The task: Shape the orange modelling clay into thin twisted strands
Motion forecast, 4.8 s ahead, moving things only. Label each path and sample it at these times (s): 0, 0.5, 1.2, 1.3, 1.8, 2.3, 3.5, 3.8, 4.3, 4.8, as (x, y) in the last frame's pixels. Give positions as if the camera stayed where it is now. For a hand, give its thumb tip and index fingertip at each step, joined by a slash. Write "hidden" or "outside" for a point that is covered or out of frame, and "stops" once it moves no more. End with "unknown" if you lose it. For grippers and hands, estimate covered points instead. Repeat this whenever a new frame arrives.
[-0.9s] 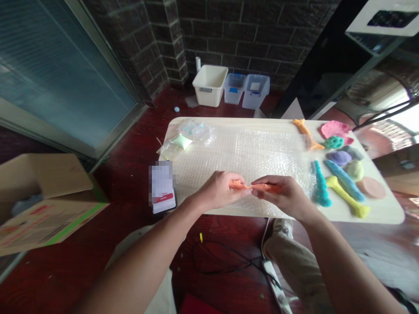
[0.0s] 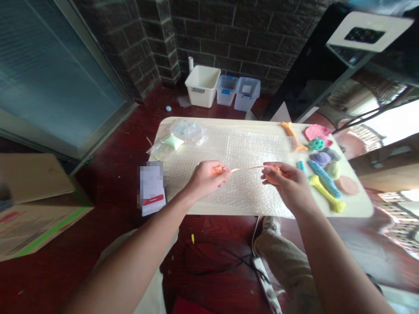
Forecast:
orange modelling clay: (223, 169) (230, 170) (237, 171) (240, 173) (230, 171) (237, 171) (236, 168) (234, 171) (237, 174) (238, 173)
left hand: (232, 174)/(230, 174) (235, 171)/(236, 165) (247, 181)/(241, 171) (247, 180)/(241, 172) (244, 178)/(238, 174) (245, 180)/(247, 170) (241, 171)/(238, 168) (238, 170)/(233, 169) (241, 174)/(239, 171) (243, 175)/(241, 170)
right hand: (266, 170)/(265, 166) (250, 189)/(249, 182) (249, 177)/(251, 174) (248, 179)/(248, 173) (267, 166)/(270, 161) (258, 175)/(261, 169) (263, 169)/(261, 168) (262, 170)/(254, 170) (260, 167)/(261, 170) (255, 170)/(256, 169)

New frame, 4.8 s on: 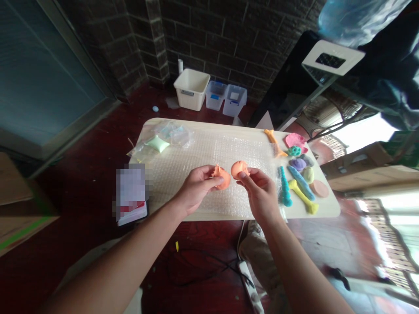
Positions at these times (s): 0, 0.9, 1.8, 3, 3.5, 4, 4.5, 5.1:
orange modelling clay: (223, 178) (228, 177) (225, 185) (227, 190) (228, 197) (227, 201) (231, 185) (237, 182)
left hand: (227, 180)/(226, 175) (227, 176)/(225, 172) (231, 196)/(227, 190) (234, 185)/(230, 189) (231, 196)/(223, 203) (234, 198)/(225, 207) (233, 195)/(230, 184) (233, 188)/(231, 190)
right hand: (239, 175)/(240, 174) (234, 180)/(244, 170) (236, 185)/(235, 179) (235, 186)/(234, 182) (234, 191)/(233, 186) (230, 194)/(229, 189) (237, 182)/(238, 179) (237, 181)/(235, 177)

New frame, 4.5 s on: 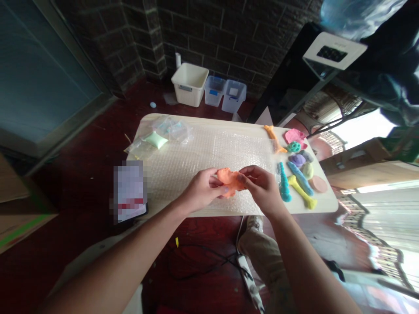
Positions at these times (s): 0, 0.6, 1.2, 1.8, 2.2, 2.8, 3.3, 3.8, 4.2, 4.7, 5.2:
orange modelling clay: (230, 181) (237, 178) (235, 186) (233, 201) (233, 197) (229, 178) (230, 190) (231, 188) stops
left hand: (233, 191)/(230, 180) (232, 184)/(230, 186) (230, 182)/(226, 188) (231, 192)/(222, 202) (233, 189)/(234, 189) (225, 171)/(223, 173) (232, 182)/(230, 182) (231, 177)/(229, 172) (229, 175)/(227, 176) (232, 178)/(229, 174) (230, 176)/(229, 176)
right hand: (237, 177)/(237, 175) (237, 177)/(235, 172) (234, 183)/(233, 184) (233, 197)/(237, 201) (230, 196)/(232, 193) (236, 183)/(231, 183) (231, 183)/(228, 179) (234, 180)/(231, 178) (234, 180)/(232, 180) (236, 177)/(234, 176) (232, 182)/(230, 177)

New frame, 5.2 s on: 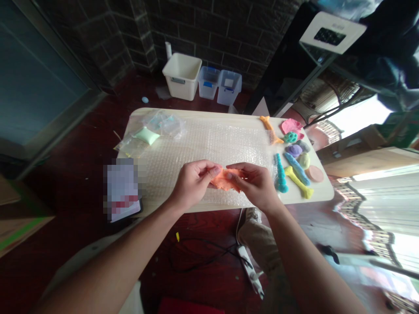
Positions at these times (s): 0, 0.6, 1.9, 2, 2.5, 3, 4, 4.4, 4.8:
orange modelling clay: (225, 180) (228, 182) (222, 180) (221, 178) (224, 179) (221, 184) (223, 173) (222, 182) (218, 187)
right hand: (227, 176)/(225, 170) (230, 174)/(226, 170) (229, 177)/(229, 174) (231, 174)/(230, 172) (230, 171)/(227, 173) (226, 180)/(219, 177) (225, 176)/(222, 168) (221, 181)/(219, 191) (228, 175)/(226, 175)

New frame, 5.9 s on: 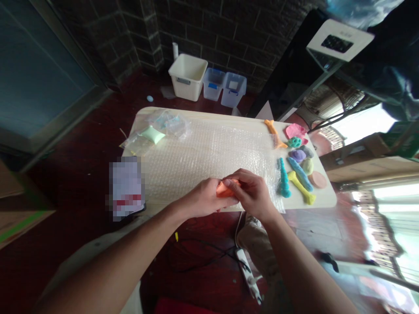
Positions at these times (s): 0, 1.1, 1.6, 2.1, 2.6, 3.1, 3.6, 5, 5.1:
orange modelling clay: (226, 189) (229, 183) (231, 183) (228, 183) (232, 181) (232, 191) (225, 190) (230, 180) (230, 181)
left hand: (239, 200)/(233, 202) (233, 180)/(227, 179) (229, 172)/(230, 173) (230, 173)/(227, 175) (231, 175)/(230, 173) (234, 182)/(230, 174) (228, 176)/(228, 179) (236, 189)/(232, 187) (234, 186)/(230, 185)
right hand: (227, 181)/(223, 184) (233, 176)/(228, 173) (231, 178)/(229, 177) (229, 181)/(228, 176) (233, 175)/(232, 177) (233, 176)/(230, 175) (232, 175)/(229, 175) (237, 177)/(235, 179) (237, 177)/(234, 179)

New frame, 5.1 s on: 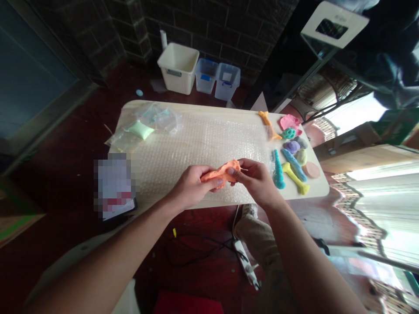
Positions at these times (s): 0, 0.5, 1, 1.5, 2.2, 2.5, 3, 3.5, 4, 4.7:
orange modelling clay: (223, 174) (220, 173) (222, 173) (220, 172) (220, 179) (220, 180) (224, 180) (221, 169) (220, 166) (209, 170)
left hand: (227, 180)/(224, 179) (227, 177)/(224, 181) (226, 177)/(225, 179) (225, 176)/(223, 183) (224, 179)/(224, 188) (225, 180)/(228, 189) (227, 182)/(228, 188) (223, 176)/(221, 165) (228, 181)/(224, 166) (224, 172)/(217, 166)
right hand: (230, 170)/(228, 173) (224, 174)/(225, 181) (225, 172)/(225, 180) (233, 166)/(228, 155) (231, 177)/(228, 172) (234, 174)/(229, 172) (232, 179)/(231, 172) (226, 182)/(224, 164) (216, 188)/(217, 171) (214, 181)/(213, 178)

